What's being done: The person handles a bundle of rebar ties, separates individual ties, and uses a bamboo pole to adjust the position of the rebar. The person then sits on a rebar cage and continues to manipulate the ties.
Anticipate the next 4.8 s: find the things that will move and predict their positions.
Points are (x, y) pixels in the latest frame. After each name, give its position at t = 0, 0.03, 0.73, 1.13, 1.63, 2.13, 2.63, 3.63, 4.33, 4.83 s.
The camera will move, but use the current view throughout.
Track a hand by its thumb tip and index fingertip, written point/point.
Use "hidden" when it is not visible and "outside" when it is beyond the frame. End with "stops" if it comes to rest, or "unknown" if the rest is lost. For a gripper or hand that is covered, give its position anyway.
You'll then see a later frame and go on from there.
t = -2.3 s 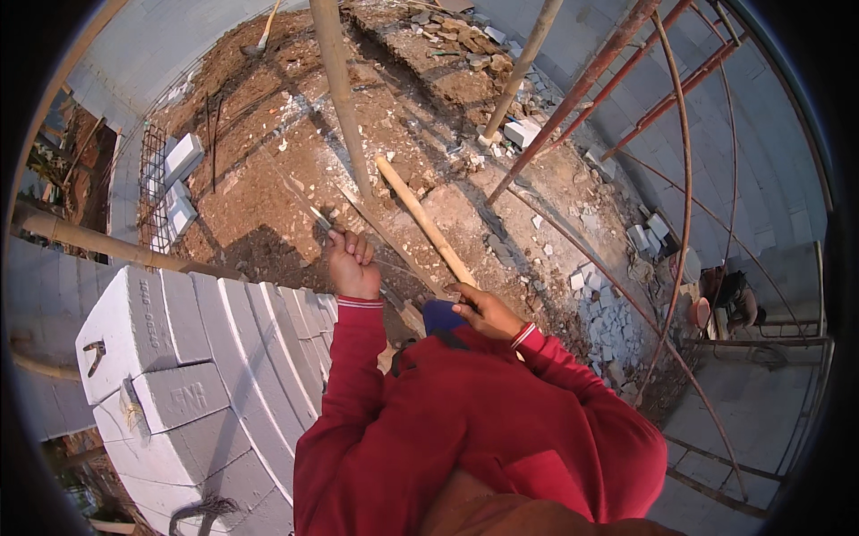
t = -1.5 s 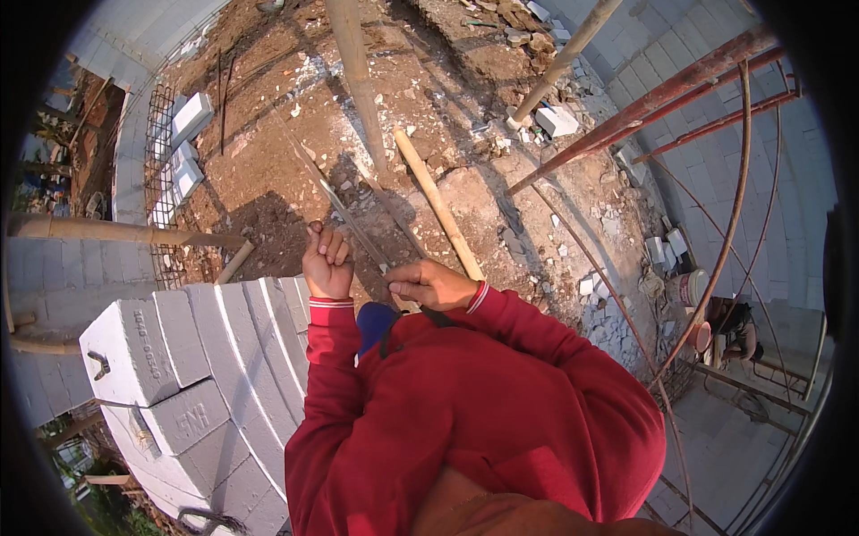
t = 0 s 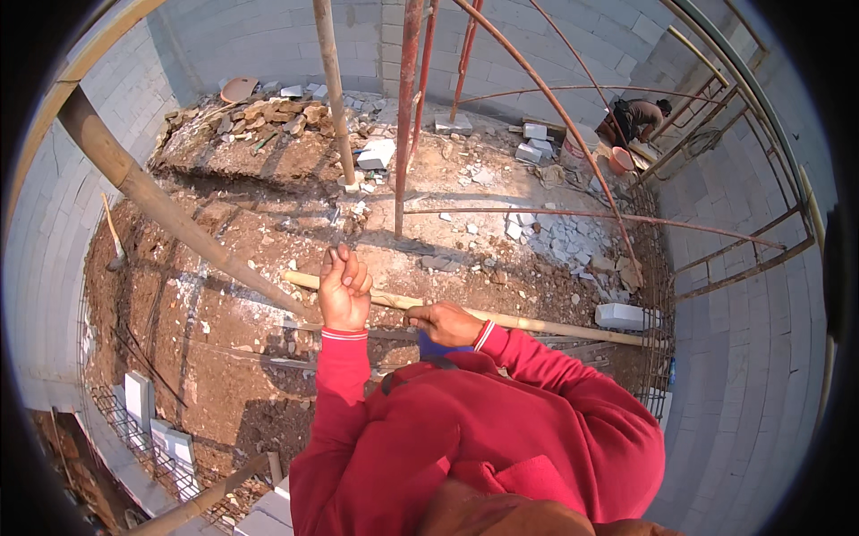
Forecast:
thin metal tie wire: (376, 292) (371, 301) (315, 325) (320, 351) (314, 332) (317, 318) (307, 348) (322, 352) (327, 361) (328, 345)
left hand: (331, 254)/(340, 259) (319, 251)/(328, 255) (264, 309)/(271, 300) (267, 313)/(269, 310) (260, 319)/(263, 318) (279, 320)/(287, 305) (248, 338)/(252, 334) (267, 341)/(262, 340) (257, 347)/(260, 344) (280, 340)/(285, 324)
right hand: (408, 315)/(406, 316) (404, 324)/(401, 325) (353, 328)/(349, 324) (365, 354)/(360, 350) (366, 331)/(366, 329) (352, 322)/(349, 320) (347, 345)/(339, 343) (353, 342)/(349, 339) (371, 360)/(367, 357) (363, 355)/(362, 353)

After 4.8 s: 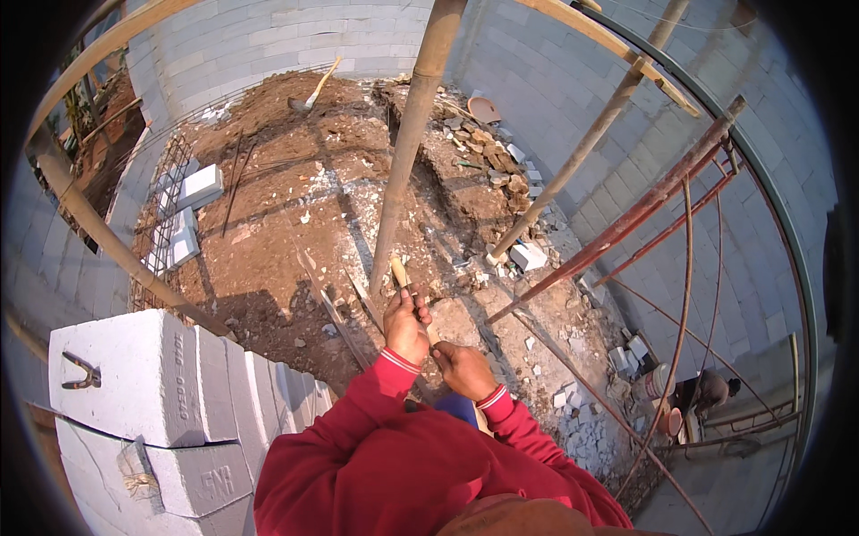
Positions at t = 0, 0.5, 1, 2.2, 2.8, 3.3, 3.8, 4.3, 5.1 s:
thin metal tie wire: (423, 326) (421, 328) (413, 325) (386, 339) (420, 322) (411, 321) (406, 327) (400, 328) (422, 327)
left hand: (398, 286)/(413, 282) (392, 284)/(403, 286) (376, 286)/(381, 285) (357, 284)/(363, 285) (369, 287)/(372, 286) (359, 285)/(362, 285) (360, 283)/(361, 282) (363, 290)/(377, 282) (391, 295)/(395, 293)
right hand: (435, 357)/(434, 356) (447, 346)/(444, 340) (449, 347)/(446, 340) (420, 367)/(409, 354) (462, 334)/(455, 319) (456, 342)/(447, 331) (454, 351)/(449, 349) (423, 350)/(421, 345) (437, 338)/(437, 336)

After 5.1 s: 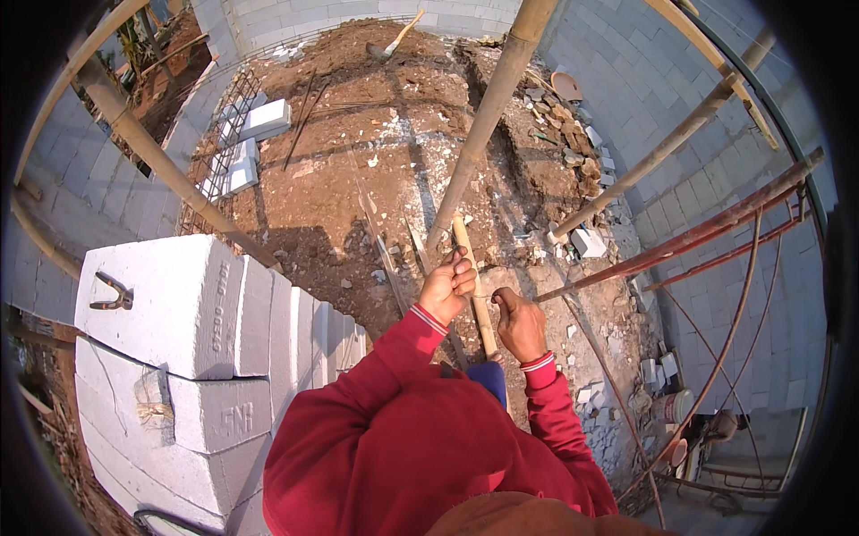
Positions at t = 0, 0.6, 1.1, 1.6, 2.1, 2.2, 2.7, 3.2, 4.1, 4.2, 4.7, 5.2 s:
thin metal tie wire: (481, 293) (469, 308) (488, 302) (498, 279) (497, 276) (491, 297) (495, 301) (514, 309) (526, 277) (524, 265) (529, 196) (506, 190)
left hand: (456, 254)/(460, 253) (398, 216)/(410, 213) (393, 205)/(408, 202) (462, 239)/(474, 236) (404, 228)/(414, 220) (414, 217)/(424, 213) (453, 244)/(460, 243) (491, 256)/(502, 260) (498, 228)/(506, 228) (495, 217)/(503, 218) (507, 166)/(515, 166) (460, 161)/(469, 161)
right hand: (494, 308)/(493, 306) (524, 366)/(522, 369) (559, 364)/(555, 366) (512, 306)/(502, 294) (551, 301)/(540, 304) (533, 330)/(524, 333) (522, 336)/(514, 324) (530, 340)/(518, 338) (551, 300)/(542, 301) (547, 289)/(539, 288) (544, 217)/(538, 218) (536, 198)/(526, 208)

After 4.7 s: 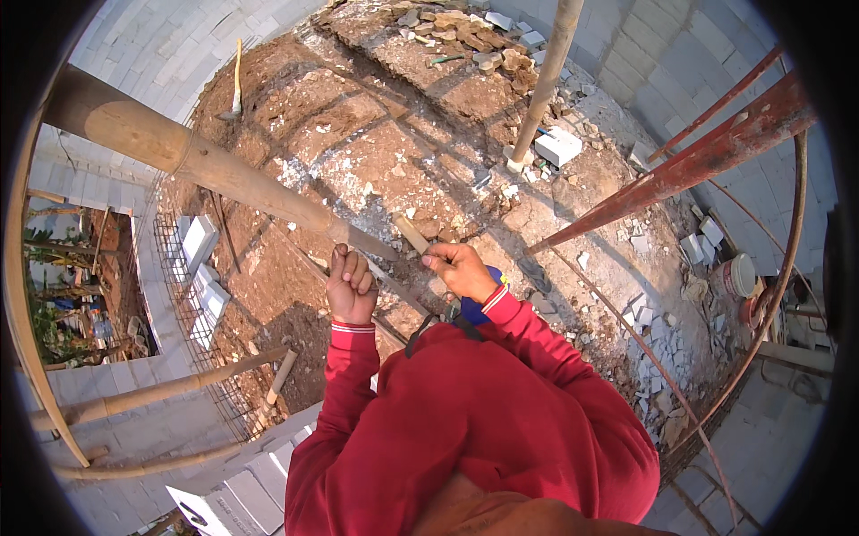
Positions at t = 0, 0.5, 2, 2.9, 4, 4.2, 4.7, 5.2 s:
thin metal tie wire: (385, 263) (346, 292) (380, 304) (357, 320) (359, 261) (365, 284) (360, 292) (357, 289)
left hand: (333, 253)/(340, 250) (291, 285)/(296, 280) (308, 301)/(309, 295) (274, 341)/(274, 337) (311, 281)/(313, 275) (304, 283)/(307, 277) (293, 299)/(293, 293) (299, 301)/(300, 288)
right hand: (423, 269)/(421, 267) (372, 297)/(373, 308) (422, 284)/(433, 294) (397, 294)/(405, 303) (376, 236)/(382, 252) (400, 286)/(408, 293) (392, 277)/(399, 292) (387, 282)/(394, 296)

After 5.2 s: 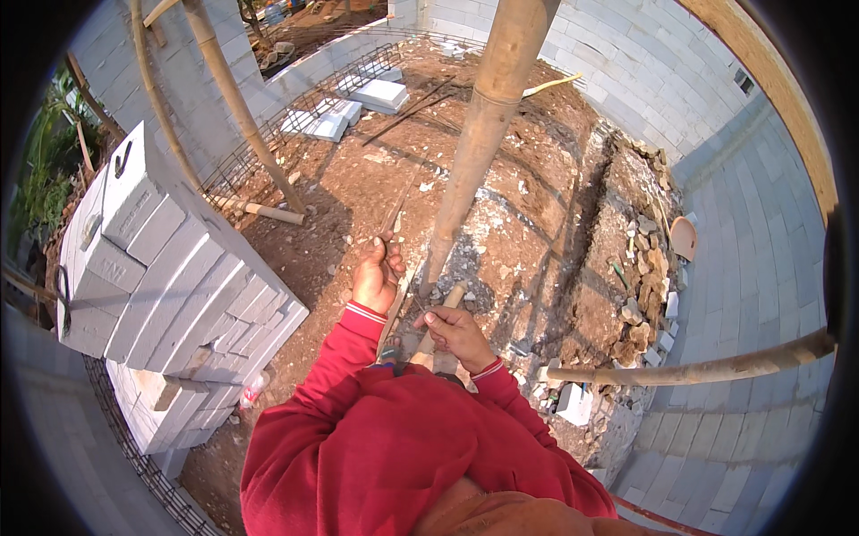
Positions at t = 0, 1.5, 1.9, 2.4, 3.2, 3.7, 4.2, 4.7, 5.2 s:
thin metal tie wire: (408, 292) (393, 323) (405, 290) (402, 274) (353, 283) (384, 288) (375, 283) stops
left hand: (377, 237)/(389, 234) (344, 249)/(350, 247) (367, 267)/(380, 259) (354, 248)/(362, 248) (295, 230)/(305, 228) (356, 255)/(372, 250) (336, 256)/(349, 251) (338, 254)/(348, 259) (319, 256)/(329, 258)
right hand: (425, 320)/(413, 329) (417, 357)/(417, 368) (415, 304)/(411, 315) (429, 286)/(423, 296) (396, 308)/(398, 321) (405, 296)/(403, 303) (390, 302)/(388, 305) (401, 283)/(395, 282) (399, 284)/(399, 291)

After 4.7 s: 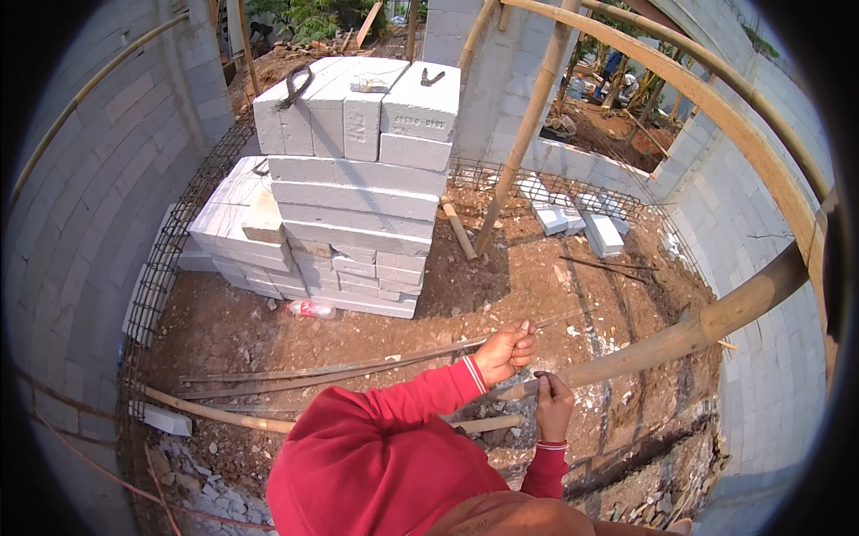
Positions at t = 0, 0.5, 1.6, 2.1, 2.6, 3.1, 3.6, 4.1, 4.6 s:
thin metal tie wire: (532, 356) (530, 359) (515, 389) (498, 411) (508, 421) (499, 416) (496, 409) (493, 414) (485, 417)
left hand: (524, 321)/(528, 331) (515, 308)/(520, 317) (505, 334)/(512, 337) (507, 343)/(510, 344) (516, 383)/(526, 388) (517, 369)/(520, 369) (516, 353)/(519, 354) (512, 357)/(516, 354) (505, 356)/(511, 358)
right hand: (536, 380)/(531, 376) (539, 380)/(531, 384) (527, 422)/(522, 415) (499, 453)/(494, 452) (506, 438)/(508, 438) (497, 447)/(497, 443) (490, 450)/(494, 448) (491, 451)/(493, 450) (485, 449)/(488, 455)

